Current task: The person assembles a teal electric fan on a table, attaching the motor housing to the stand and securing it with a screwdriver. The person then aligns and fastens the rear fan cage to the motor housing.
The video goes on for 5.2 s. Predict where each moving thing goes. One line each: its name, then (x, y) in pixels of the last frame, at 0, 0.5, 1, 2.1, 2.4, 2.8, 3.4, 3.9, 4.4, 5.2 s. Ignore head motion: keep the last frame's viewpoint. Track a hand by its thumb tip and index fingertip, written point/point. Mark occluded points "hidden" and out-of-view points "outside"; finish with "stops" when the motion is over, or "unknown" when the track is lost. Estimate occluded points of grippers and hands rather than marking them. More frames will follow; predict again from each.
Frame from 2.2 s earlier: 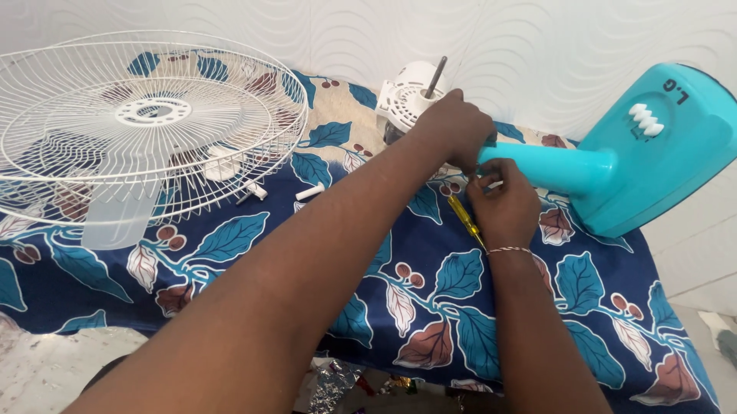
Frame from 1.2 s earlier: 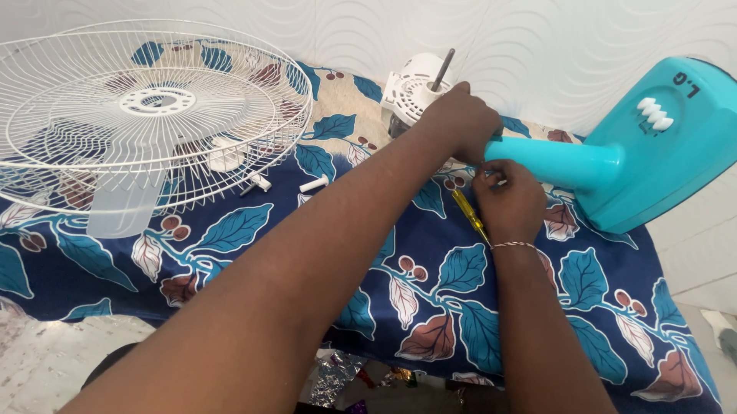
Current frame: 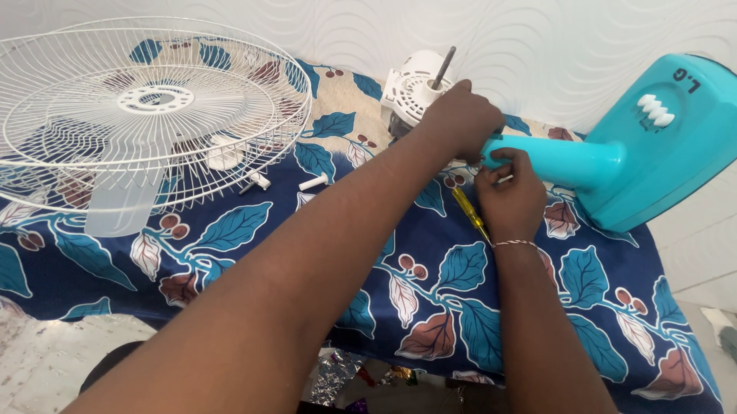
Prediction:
teal fan stand with white motor: (567, 161) (567, 165) (569, 166) (574, 181) (582, 190) (584, 204) (579, 206) (580, 212) (586, 216) (588, 218)
yellow screwdriver: (472, 214) (472, 214) (472, 214) (472, 214) (472, 214) (472, 214) (472, 214) (472, 214) (472, 214) (491, 235)
left hand: (470, 164)/(485, 140) (469, 170)/(483, 144) (473, 170)/(485, 144) (483, 166)/(487, 160) (478, 188)/(494, 161) (480, 201)/(494, 167) (471, 253)/(478, 238) (469, 245)/(469, 231) (463, 248)/(465, 233) (486, 246)/(475, 239)
right hand: (481, 172)/(495, 159) (485, 170)/(498, 159) (490, 173)/(501, 168) (514, 158)/(497, 163) (517, 172)/(500, 168) (518, 185)/(508, 172) (525, 189)/(514, 175) (526, 195)/(516, 172) (533, 203)/(518, 181) (533, 204)/(518, 182)

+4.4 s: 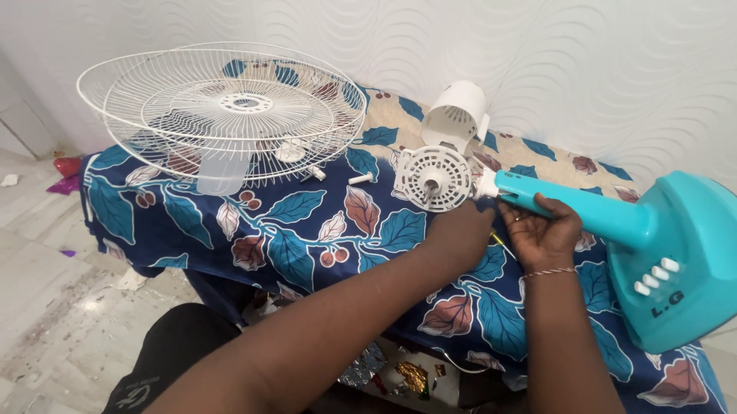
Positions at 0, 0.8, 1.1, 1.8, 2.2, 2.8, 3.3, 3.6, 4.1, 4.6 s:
yellow screwdriver: (496, 239) (508, 250) (506, 211) (503, 128) (505, 132) (508, 136) (505, 129) (510, 125) (513, 131) (531, 129)
left hand: (481, 235)/(483, 224) (501, 235)/(492, 229) (496, 229)/(491, 209) (526, 123)/(521, 107) (529, 128)/(524, 113) (526, 134)/(523, 121) (531, 137)/(517, 107) (524, 135)/(523, 104) (532, 116)/(528, 88) (552, 117)/(540, 110)

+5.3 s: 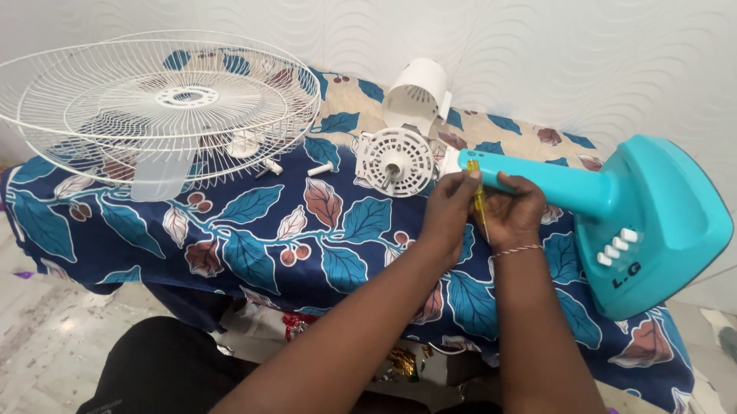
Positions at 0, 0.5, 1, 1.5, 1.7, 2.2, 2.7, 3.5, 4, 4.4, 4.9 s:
yellow screwdriver: (478, 193) (474, 177) (464, 169) (516, 137) (512, 116) (493, 103) (483, 103) (478, 110) (486, 107) (478, 119) (485, 115)
left hand: (474, 176)/(477, 178) (463, 161)/(475, 160) (460, 164)/(485, 167) (456, 180)/(468, 182) (457, 179)/(466, 179) (451, 175)/(461, 173) (448, 171)/(460, 171) (440, 164)/(456, 165) (437, 165)/(456, 167) (444, 169)/(457, 168) (438, 161)/(457, 168)
right hand: (506, 174)/(490, 165) (490, 175)/(485, 174) (456, 182)/(476, 155) (513, 137)/(548, 92) (506, 119)/(539, 74) (487, 112)/(509, 65) (482, 106)/(491, 71) (473, 96)/(481, 84) (479, 92)/(485, 69) (482, 96)/(479, 75) (483, 100)/(494, 69)

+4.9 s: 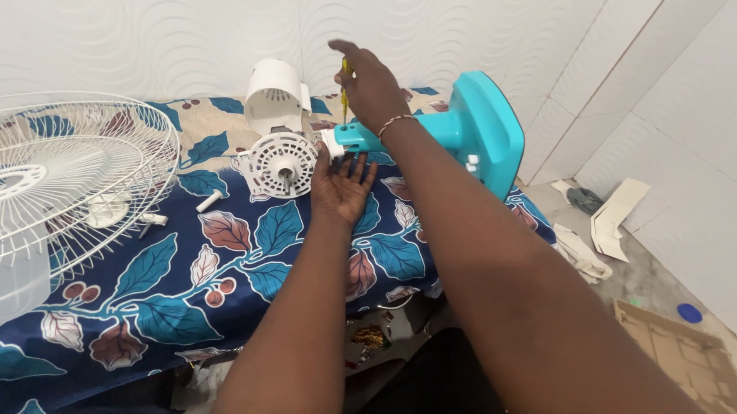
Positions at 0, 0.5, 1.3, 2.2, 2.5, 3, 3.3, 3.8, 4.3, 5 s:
yellow screwdriver: (346, 89) (343, 86) (345, 82) (328, 79) (334, 79) stops
right hand: (339, 75)/(336, 44) (332, 79)/(333, 45) (340, 73)/(334, 34) (316, 76)/(312, 46) (322, 69)/(315, 39) (322, 73)/(320, 47) (327, 74)/(321, 48) (321, 77)/(320, 51) (327, 74)/(321, 46) (324, 69)/(319, 52)

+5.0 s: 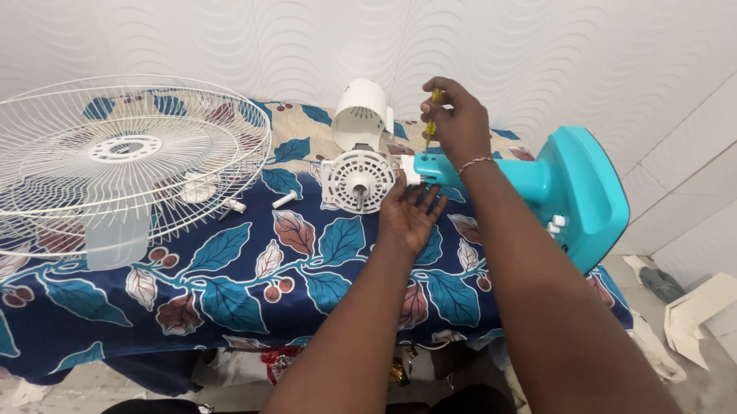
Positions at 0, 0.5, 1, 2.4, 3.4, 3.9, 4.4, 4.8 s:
right hand: (424, 106)/(424, 89) (416, 108)/(407, 86) (423, 111)/(422, 88) (446, 109)/(451, 81) (438, 119)/(448, 90) (441, 115)/(437, 85) (436, 115)/(439, 93) (437, 116)/(442, 81)

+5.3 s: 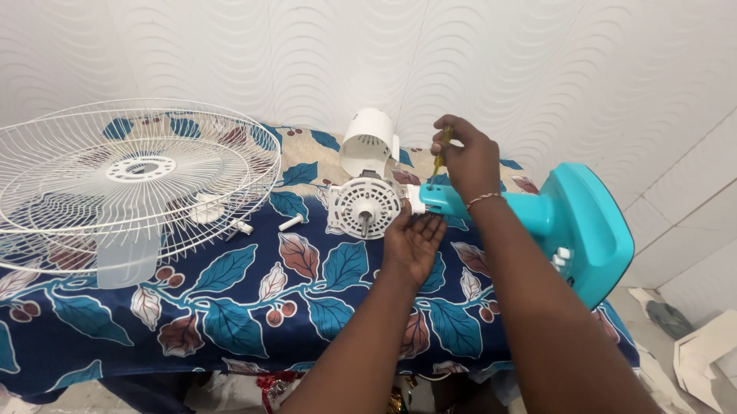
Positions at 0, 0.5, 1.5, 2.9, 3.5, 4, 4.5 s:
teal fan stand with white motor: (518, 210) (517, 211) (522, 213) (505, 213) stops
yellow screwdriver: (441, 154) (442, 152) (452, 162) (320, 227) hidden hidden (310, 252)
left hand: (405, 203)/(427, 207) (404, 205)/(425, 208) (407, 203)/(427, 206) (280, 256)/(273, 241) (357, 251)/(345, 189) (363, 231)/(344, 176) (358, 228)/(348, 180)
right hand: (437, 145)/(436, 127) (442, 138)/(444, 111) (452, 155)/(464, 131) (334, 261)/(309, 256) (378, 244)/(365, 253) (408, 233)/(399, 230) (430, 222)/(447, 223)

